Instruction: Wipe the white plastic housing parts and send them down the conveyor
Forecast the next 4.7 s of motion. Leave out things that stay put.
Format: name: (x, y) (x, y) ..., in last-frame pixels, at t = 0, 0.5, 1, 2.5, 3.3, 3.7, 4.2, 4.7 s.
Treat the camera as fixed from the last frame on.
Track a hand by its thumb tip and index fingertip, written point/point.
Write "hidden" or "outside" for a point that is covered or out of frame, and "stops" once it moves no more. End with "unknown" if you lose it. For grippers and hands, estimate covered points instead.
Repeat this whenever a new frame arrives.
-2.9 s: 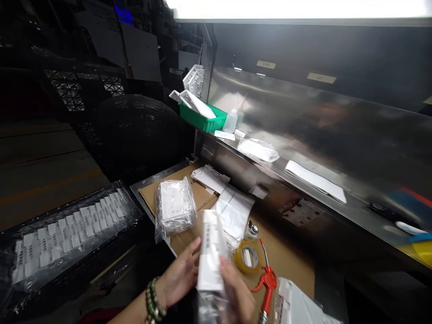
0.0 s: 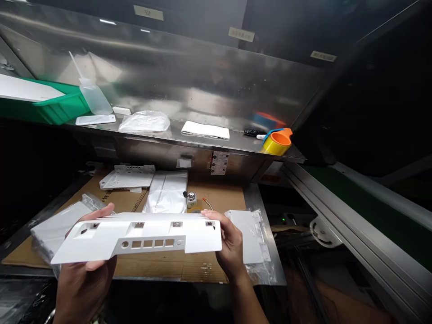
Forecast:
white plastic housing panel: (142, 237) (150, 231) (168, 227) (163, 228) (140, 231) (124, 228) (110, 227) (113, 219)
small white wipe: hidden hidden hidden hidden hidden hidden (191, 197) (179, 190)
right hand: (211, 226)/(206, 216) (208, 224)/(204, 213) (221, 226)/(214, 216) (216, 230)/(208, 218) (202, 218)/(204, 214) (192, 217)/(195, 214) (190, 197)/(192, 193) (176, 191)/(177, 192)

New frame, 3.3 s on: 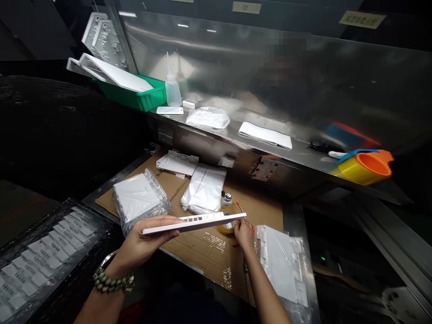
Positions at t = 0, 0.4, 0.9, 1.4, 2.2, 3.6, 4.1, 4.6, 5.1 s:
white plastic housing panel: (194, 222) (180, 213) (169, 208) (174, 202) (184, 210) (192, 224) (194, 205) (186, 207) (184, 210)
small white wipe: hidden hidden (228, 198) (224, 189) (197, 213) (239, 214) (215, 221) (158, 255) (162, 256)
left hand: (178, 232)/(182, 225) (168, 224)/(170, 214) (161, 219)/(161, 209) (166, 217)/(169, 205) (175, 228)/(185, 219) (183, 229)/(186, 223) (130, 209)/(162, 189) (176, 207)/(164, 183) (173, 210)/(160, 185)
right hand: (234, 222)/(236, 219) (224, 217)/(227, 216) (226, 197)/(229, 195) (221, 190)/(220, 190) (196, 217)/(192, 215) (242, 218)/(240, 210) (215, 227)/(213, 218) (166, 258)/(159, 250) (169, 258)/(161, 253)

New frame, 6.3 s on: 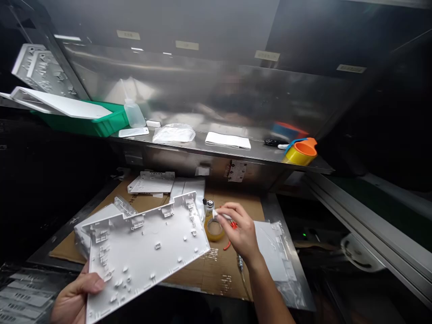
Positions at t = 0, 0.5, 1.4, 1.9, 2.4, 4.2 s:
white plastic housing panel: (147, 252) (159, 260) (172, 258) (172, 242) (218, 247) (210, 247)
small white wipe: (215, 214) (211, 204) (207, 212) hidden hidden hidden
left hand: (98, 288)/(89, 239) (119, 291)/(112, 244) (155, 279)/(149, 232) (134, 241)/(143, 228) (181, 222)/(183, 223) (185, 204)/(186, 203)
right hand: (218, 216)/(214, 213) (217, 207)/(214, 206) (206, 214)/(205, 212) (210, 222)/(208, 224) (244, 240)/(238, 240) (237, 241)/(233, 240)

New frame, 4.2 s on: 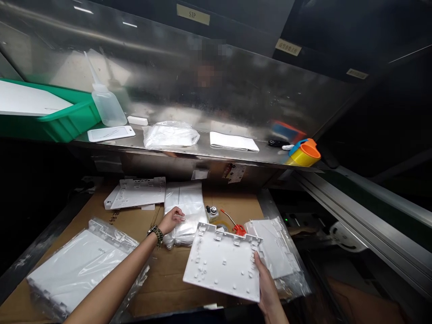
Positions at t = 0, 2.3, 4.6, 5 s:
white plastic housing panel: (225, 262) (220, 235) hidden hidden
left hand: (186, 215)/(185, 213) (188, 217)/(186, 212) (243, 180)/(241, 178) (246, 180)/(242, 178)
right hand: (255, 252)/(245, 248) (247, 232)/(237, 229) (292, 211)/(286, 210) (257, 178)/(255, 179)

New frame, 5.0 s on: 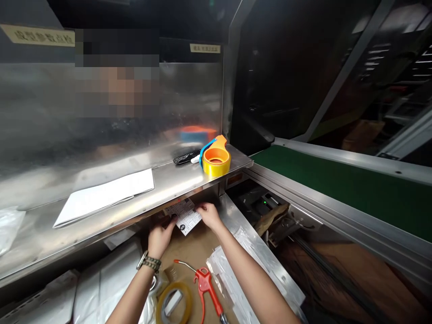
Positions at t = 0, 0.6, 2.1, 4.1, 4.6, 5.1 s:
small printed label card: (187, 219) (190, 218) (194, 212) hidden hidden outside
left hand: (176, 218)/(174, 215) (199, 206)/(198, 206) unknown
right hand: (193, 204)/(193, 205) (196, 205)/(196, 208) (200, 208)/(199, 212) unknown

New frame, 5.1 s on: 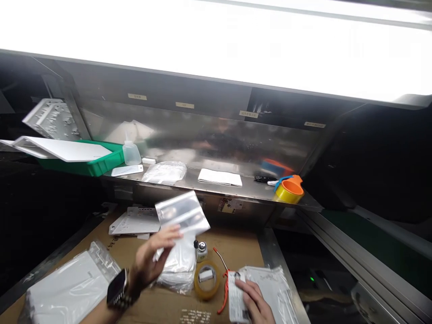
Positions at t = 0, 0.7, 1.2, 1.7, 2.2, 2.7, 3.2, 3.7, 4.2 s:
small printed label card: (238, 295) (227, 290) (242, 276) (214, 272) (204, 294) (203, 277) (195, 287) outside outside
small clear zip bag: (182, 216) (207, 285) (207, 283) (203, 291) (204, 292) (203, 275) (196, 283) outside outside
left hand: (173, 246)/(175, 246) (202, 264)/(204, 266) (207, 272)/(194, 283) (211, 283)/(200, 286) (205, 266)/(213, 270) (202, 263)/(208, 263) (195, 258)/(202, 260) (218, 291)/(212, 292) (222, 280)/(225, 287)
right hand: (243, 289)/(235, 284) (229, 283)/(226, 285) (247, 275)/(241, 269) (225, 276)/(224, 261) (212, 283)/(208, 289) (213, 286)/(202, 281) (215, 282)/(209, 274) (210, 290)/(207, 296) (204, 303)/(205, 311)

